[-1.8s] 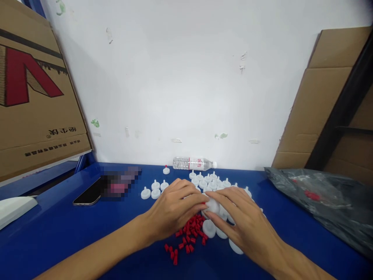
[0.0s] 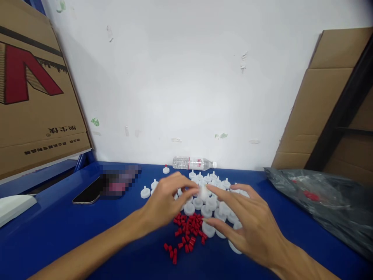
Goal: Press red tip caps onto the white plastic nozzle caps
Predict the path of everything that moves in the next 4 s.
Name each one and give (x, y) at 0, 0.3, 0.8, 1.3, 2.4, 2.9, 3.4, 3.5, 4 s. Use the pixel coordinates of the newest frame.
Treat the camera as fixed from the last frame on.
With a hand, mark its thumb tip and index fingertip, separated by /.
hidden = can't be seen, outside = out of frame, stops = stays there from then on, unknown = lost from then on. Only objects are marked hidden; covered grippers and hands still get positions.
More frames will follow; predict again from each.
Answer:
white plastic nozzle cap: (203, 192) (151, 172) hidden hidden hidden hidden hidden hidden hidden
white plastic nozzle cap: hidden hidden hidden hidden (213, 222) (213, 209) (213, 221) (203, 198) hidden
left hand: (196, 187)/(196, 188) (156, 169)/(155, 167) (165, 165)/(165, 171) (169, 164)/(171, 171) (206, 216)/(197, 221) (191, 213)/(189, 213) (206, 211)/(210, 214) (198, 195)/(200, 196) (178, 177)/(174, 185)
right hand: (211, 213)/(209, 190) (217, 206)/(208, 194) (218, 206)/(211, 210) (217, 209)/(212, 216) (203, 224)/(208, 226) (210, 210)/(208, 203) (206, 223)/(204, 196) (208, 219)/(207, 189) (213, 210)/(205, 191)

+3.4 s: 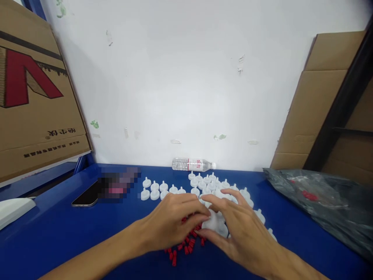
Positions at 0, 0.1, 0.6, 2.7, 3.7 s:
white plastic nozzle cap: (211, 222) (201, 199) hidden hidden hidden
left hand: (205, 212)/(208, 216) (196, 196)/(199, 198) (177, 178)/(173, 187) (155, 160)/(156, 177) unknown
right hand: (204, 224)/(203, 198) (206, 220)/(205, 190) (211, 211)/(203, 192) (247, 166)/(242, 169) (238, 182)/(237, 174)

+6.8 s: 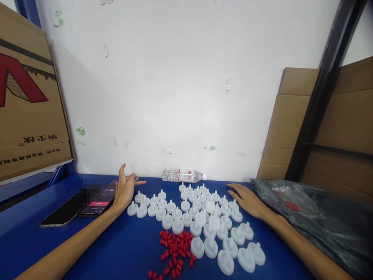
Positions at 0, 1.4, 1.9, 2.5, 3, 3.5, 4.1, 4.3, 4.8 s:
white plastic nozzle cap: (132, 209) (132, 209) (132, 209) (132, 209) (131, 212) (157, 183) (201, 227) (202, 231) (208, 219)
right hand: (229, 194)/(228, 187) (229, 194)/(228, 187) (229, 194)/(228, 188) (229, 195)/(228, 188) (229, 195)/(228, 188) (233, 187)/(232, 180) (211, 238)/(199, 214) (201, 235)/(193, 219) (208, 223)/(202, 206)

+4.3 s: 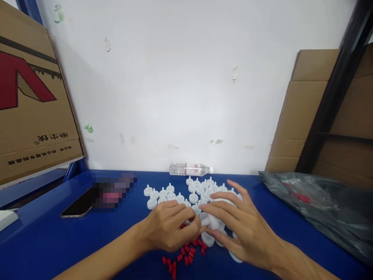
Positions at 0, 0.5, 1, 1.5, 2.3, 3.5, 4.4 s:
white plastic nozzle cap: (211, 221) (217, 210) (215, 216) (211, 218) (209, 218) (209, 220) (209, 237)
left hand: (201, 225)/(197, 224) (173, 220)/(186, 214) (172, 220)/(172, 225) (168, 223)/(169, 227) (182, 212)/(195, 212) (193, 220)/(203, 216) (194, 236)/(192, 251)
right hand: (210, 224)/(202, 210) (217, 213)/(211, 197) (213, 218)/(207, 205) (212, 221)/(204, 207) (208, 222)/(201, 208) (208, 227)/(203, 210) (207, 252)/(202, 228)

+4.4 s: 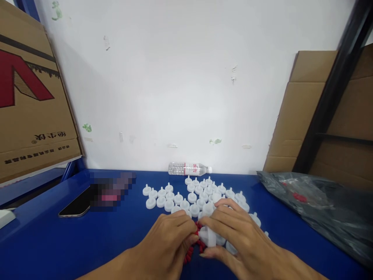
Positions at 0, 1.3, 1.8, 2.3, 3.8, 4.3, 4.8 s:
white plastic nozzle cap: (205, 236) (205, 236) (207, 237) (203, 212) (210, 225) (208, 221) (207, 221)
small red tip cap: hidden hidden hidden (180, 214) hidden hidden (196, 216)
left hand: (192, 235)/(190, 250) (171, 218)/(172, 227) (171, 217)/(173, 226) (177, 216)/(178, 217) (190, 224)/(200, 228) (194, 222)/(201, 223) (196, 219)/(196, 215)
right hand: (205, 251)/(200, 228) (204, 227)/(210, 233) (207, 227)/(212, 235) (212, 216)/(207, 215) (206, 228)/(199, 220) (207, 229)/(195, 215) (206, 232)/(196, 207)

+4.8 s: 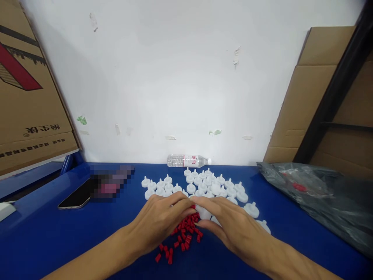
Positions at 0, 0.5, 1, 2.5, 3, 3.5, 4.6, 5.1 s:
white plastic nozzle cap: (203, 212) (203, 214) (202, 225) hidden hidden hidden hidden hidden
white plastic nozzle cap: (216, 225) (216, 225) (216, 225) (216, 225) (216, 225) (216, 225) (210, 219) (206, 209)
left hand: (193, 209)/(194, 206) (187, 212)/(192, 222) (186, 224)/(189, 238) (163, 204)/(162, 211) (169, 208)/(168, 205) (164, 267)/(168, 248) (169, 237)/(168, 236) (183, 209)/(191, 210)
right hand: (203, 222)/(193, 198) (206, 224)/(191, 217) (213, 228)/(188, 227) (219, 201)/(209, 203) (210, 212)/(207, 218) (208, 220)/(214, 229) (209, 223)/(205, 221) (211, 218)/(199, 205)

